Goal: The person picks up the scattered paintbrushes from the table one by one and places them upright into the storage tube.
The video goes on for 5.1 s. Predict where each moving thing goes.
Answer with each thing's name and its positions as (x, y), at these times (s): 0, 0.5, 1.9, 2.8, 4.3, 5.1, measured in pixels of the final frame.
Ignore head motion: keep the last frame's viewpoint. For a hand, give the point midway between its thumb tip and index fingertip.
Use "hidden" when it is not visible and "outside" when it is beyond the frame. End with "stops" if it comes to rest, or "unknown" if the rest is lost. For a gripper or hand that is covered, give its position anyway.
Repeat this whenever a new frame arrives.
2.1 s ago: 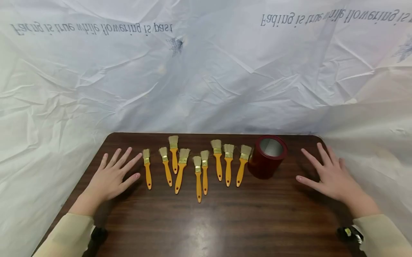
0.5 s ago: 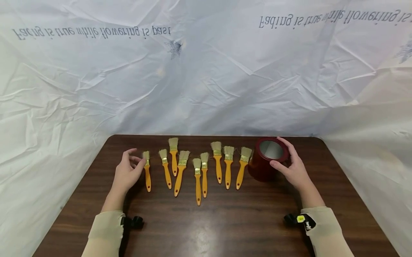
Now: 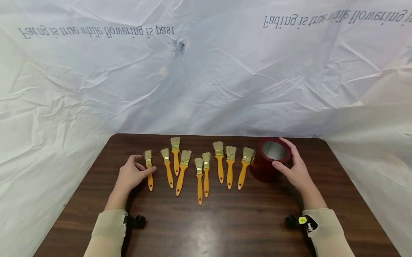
narrow yellow-handled paintbrush: (149, 169) (149, 169) (179, 130) (224, 120) (264, 153) (264, 153)
dark red storage tube: (270, 159) (270, 159) (271, 160) (268, 161) (261, 161) (259, 160)
left hand: (147, 163) (147, 167) (180, 131) (226, 117) (259, 141) (215, 138)
right hand: (281, 151) (280, 151) (281, 151) (278, 153) (270, 152) (268, 152)

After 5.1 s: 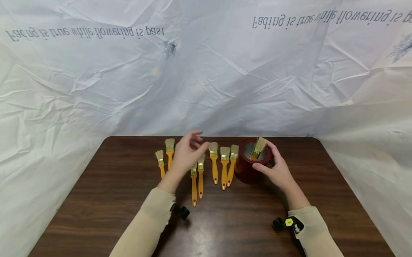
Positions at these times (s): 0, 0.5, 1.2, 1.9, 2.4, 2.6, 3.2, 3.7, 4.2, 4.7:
narrow yellow-handled paintbrush: (162, 166) (162, 166) (158, 171) (152, 166) (153, 165) (151, 162) (148, 153) (152, 150) (167, 137) (220, 116)
left hand: (207, 139) (166, 150) (157, 165) (152, 164) (153, 164) (151, 161) (147, 149) (152, 149) (168, 135) (222, 115)

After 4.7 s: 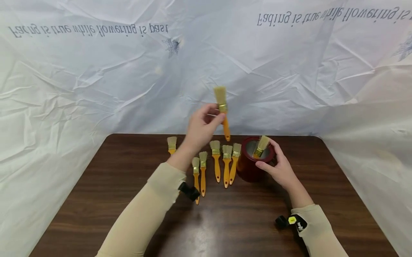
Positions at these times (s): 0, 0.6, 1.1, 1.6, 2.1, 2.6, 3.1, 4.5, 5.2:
narrow yellow-handled paintbrush: (223, 113) (254, 131) (253, 143) (255, 149) stops
wide yellow-handled paintbrush: (172, 149) (172, 149) (172, 149) (172, 149) (172, 149) (172, 149) (175, 157) (169, 159) (170, 149)
left hand: (226, 113) (256, 129) (254, 138) (253, 139) (244, 137) (201, 139) (172, 149) (168, 156) (167, 146)

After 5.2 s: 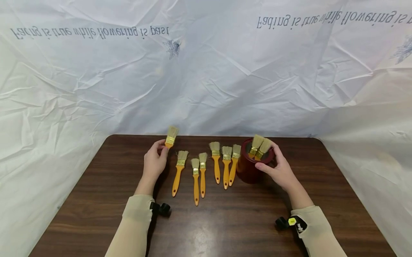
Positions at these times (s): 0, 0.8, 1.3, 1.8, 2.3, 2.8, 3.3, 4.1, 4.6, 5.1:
wide yellow-handled paintbrush: (168, 146) (171, 140) (191, 128) (228, 111) (252, 127) (260, 148) (260, 152) stops
left hand: (166, 144) (171, 139) (191, 127) (229, 109) (254, 124) (263, 143) (260, 144) (246, 139) (198, 143) (180, 159)

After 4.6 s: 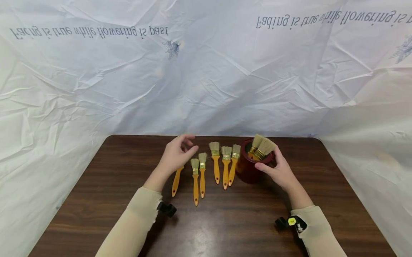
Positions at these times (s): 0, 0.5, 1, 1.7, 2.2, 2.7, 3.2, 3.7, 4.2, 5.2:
wide yellow-handled paintbrush: (178, 176) (178, 176) (179, 171) (169, 166) (169, 166) (172, 162) (168, 152) (177, 141) (213, 119) (253, 138)
left hand: (198, 143) (179, 159) (180, 167) (170, 165) (171, 165) (171, 161) (169, 151) (178, 140) (214, 114) (256, 134)

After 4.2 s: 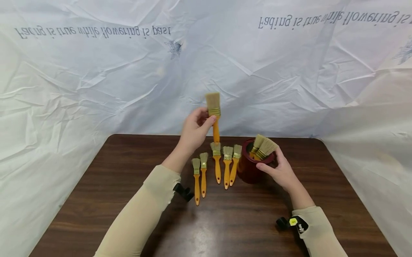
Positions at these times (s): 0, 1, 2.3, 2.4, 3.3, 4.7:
wide yellow-handled paintbrush: (215, 119) (255, 138) (252, 149) stops
narrow yellow-handled paintbrush: (196, 181) (196, 181) (196, 181) (196, 181) (196, 181) (180, 169)
left hand: (216, 114) (257, 133) (239, 133) (234, 132) (199, 166) (182, 167)

